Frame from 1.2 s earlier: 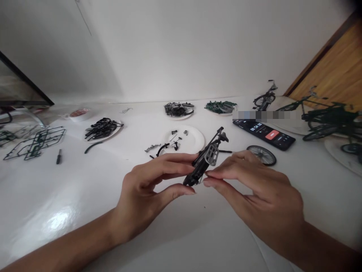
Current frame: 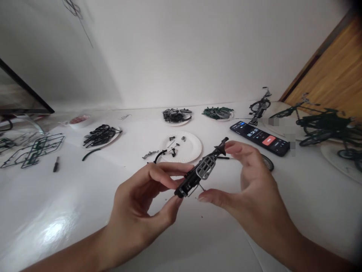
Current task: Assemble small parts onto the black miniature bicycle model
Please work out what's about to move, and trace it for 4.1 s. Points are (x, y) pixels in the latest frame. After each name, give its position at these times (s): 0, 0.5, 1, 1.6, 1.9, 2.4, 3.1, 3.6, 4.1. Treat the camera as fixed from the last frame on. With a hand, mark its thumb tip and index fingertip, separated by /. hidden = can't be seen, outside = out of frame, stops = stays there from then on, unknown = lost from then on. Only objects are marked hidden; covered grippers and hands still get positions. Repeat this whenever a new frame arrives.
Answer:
black miniature bicycle with silver rack: (203, 169) (215, 184) (225, 200) (225, 208) (226, 214) (225, 210) (224, 189) (215, 186) (203, 175)
left hand: (180, 196)/(175, 190) (191, 200)/(183, 185) (184, 207)/(184, 196) (176, 204)/(183, 197) (176, 210)/(183, 204) (175, 206)/(183, 199) (187, 228)/(181, 179) (189, 213)/(189, 174) (177, 189)/(190, 194)
right hand: (198, 184)/(225, 152) (188, 215)/(195, 178) (203, 204)/(196, 189) (203, 206)/(195, 193) (208, 205)/(195, 192) (205, 208)/(193, 191) (203, 194)/(201, 194) (198, 193)/(194, 189) (196, 187)/(184, 178)

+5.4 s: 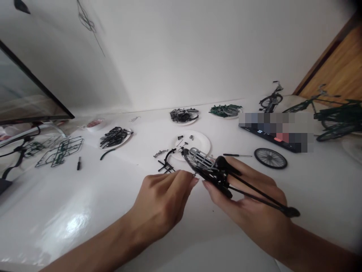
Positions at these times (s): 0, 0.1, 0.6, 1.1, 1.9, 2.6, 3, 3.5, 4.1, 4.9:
black miniature bicycle with silver rack: (218, 174) (219, 175) (213, 175) (216, 197) (222, 190) (210, 171) (206, 169) (214, 158) (217, 159) (210, 167)
left hand: (191, 182)/(190, 192) (193, 182)/(189, 196) (194, 179)/(192, 192) (192, 183)/(188, 193) (197, 194)/(193, 202) (193, 178)/(184, 186) (196, 177)/(180, 191) (203, 165)/(192, 176) (204, 162)/(197, 171) (196, 177)/(191, 194)
right hand: (209, 180)/(205, 176) (208, 182)/(204, 180) (213, 185)/(204, 165) (223, 185)/(218, 161) (225, 187)/(211, 169) (205, 180)/(193, 172) (205, 181)/(195, 173) (212, 167)/(208, 173) (216, 171)/(208, 173) (210, 182)/(201, 176)

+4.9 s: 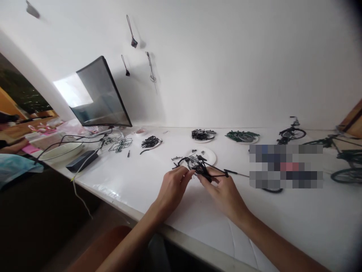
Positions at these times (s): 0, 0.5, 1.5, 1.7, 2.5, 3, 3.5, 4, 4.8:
black miniature bicycle with silver rack: (202, 168) (197, 172) (193, 179) (193, 179) (194, 178) (194, 180) (195, 185) (196, 185) (194, 187)
left hand: (192, 171)/(188, 182) (188, 182)/(187, 173) (185, 188)/(179, 192) (185, 188)/(178, 192) (185, 189)/(180, 182) (184, 193)/(180, 186) (183, 195)/(180, 187) (183, 200)/(181, 188) (186, 210)/(180, 185)
right hand: (198, 174)/(196, 171) (195, 178)/(190, 171) (194, 184)/(187, 174) (193, 184)/(186, 175) (193, 184)/(186, 178) (190, 186)/(186, 182) (190, 191)/(183, 184) (188, 192)/(183, 187) (188, 198)/(182, 196)

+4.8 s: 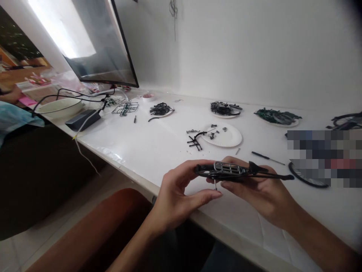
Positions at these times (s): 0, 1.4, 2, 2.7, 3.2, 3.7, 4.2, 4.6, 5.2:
black miniature bicycle with silver rack: (235, 171) (214, 155) (217, 158) (219, 159) (217, 161) (216, 162) stops
left hand: (222, 197)/(215, 165) (220, 167)/(212, 153) (215, 182)/(221, 154) (205, 173)/(203, 173) (207, 175)/(204, 176) (206, 171)/(208, 165) (204, 171)/(208, 165) (206, 167)/(206, 166) (208, 161)/(210, 165)
right hand: (221, 182)/(212, 178) (220, 175)/(212, 167) (230, 168)/(229, 169) (227, 177)/(232, 177) (227, 179)/(226, 181) (227, 181)/(222, 184) (226, 180)/(221, 182) (228, 184)/(219, 185) (226, 180)/(219, 179)

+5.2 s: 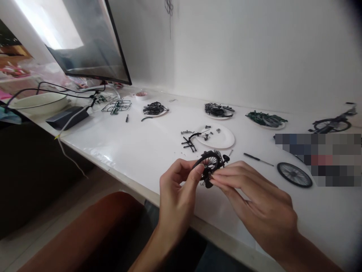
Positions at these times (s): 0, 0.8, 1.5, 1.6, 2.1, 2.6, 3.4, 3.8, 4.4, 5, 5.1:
black miniature bicycle with silver rack: (210, 166) (218, 166) (217, 169) (216, 170) (217, 174) (221, 177) (219, 184) (219, 176) (215, 146) (217, 158) (219, 159)
left hand: (203, 165)/(205, 168) (223, 189)/(214, 160) (222, 184)/(212, 161) (223, 186)/(211, 162) (219, 197)/(213, 162) (221, 199)/(217, 164) (222, 198)/(214, 166) (221, 183)/(214, 163) (211, 143)/(201, 136) (211, 160)/(202, 154) (216, 161)/(205, 155)
right hand: (221, 183)/(214, 184) (230, 163)/(229, 166) (231, 165)/(228, 169) (230, 165)/(228, 170) (230, 168)/(230, 172) (235, 173)/(238, 180) (229, 172)/(236, 189) (225, 169)/(227, 179) (220, 169)/(223, 150) (222, 168)/(214, 158) (220, 171)/(213, 164)

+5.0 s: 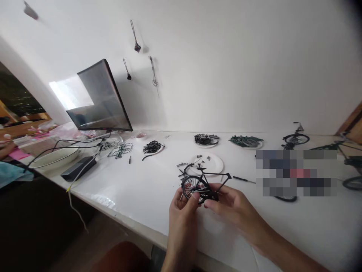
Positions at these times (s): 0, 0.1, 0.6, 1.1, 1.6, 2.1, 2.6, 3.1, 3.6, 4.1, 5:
black miniature bicycle with silver rack: (203, 187) (204, 188) (211, 186) (209, 189) (213, 197) (214, 207) (217, 225) (216, 234) (215, 235) (211, 221) (208, 209)
left hand: (197, 190)/(193, 185) (201, 191)/(195, 186) (199, 199)/(202, 188) (189, 187)/(186, 180) (199, 212)/(189, 200) (205, 227)/(178, 205) (208, 256)/(180, 206) (185, 230)/(185, 228) (186, 233)/(183, 229) (185, 229)/(181, 224) (197, 236)/(187, 204)
right hand: (204, 196)/(201, 188) (204, 198)/(201, 193) (209, 193)/(204, 186) (208, 194)/(206, 196) (213, 205)/(210, 195) (212, 217)/(205, 207) (214, 233)/(204, 220) (212, 238)/(199, 222) (213, 240)/(198, 222) (210, 232)/(200, 222) (208, 221)/(199, 210)

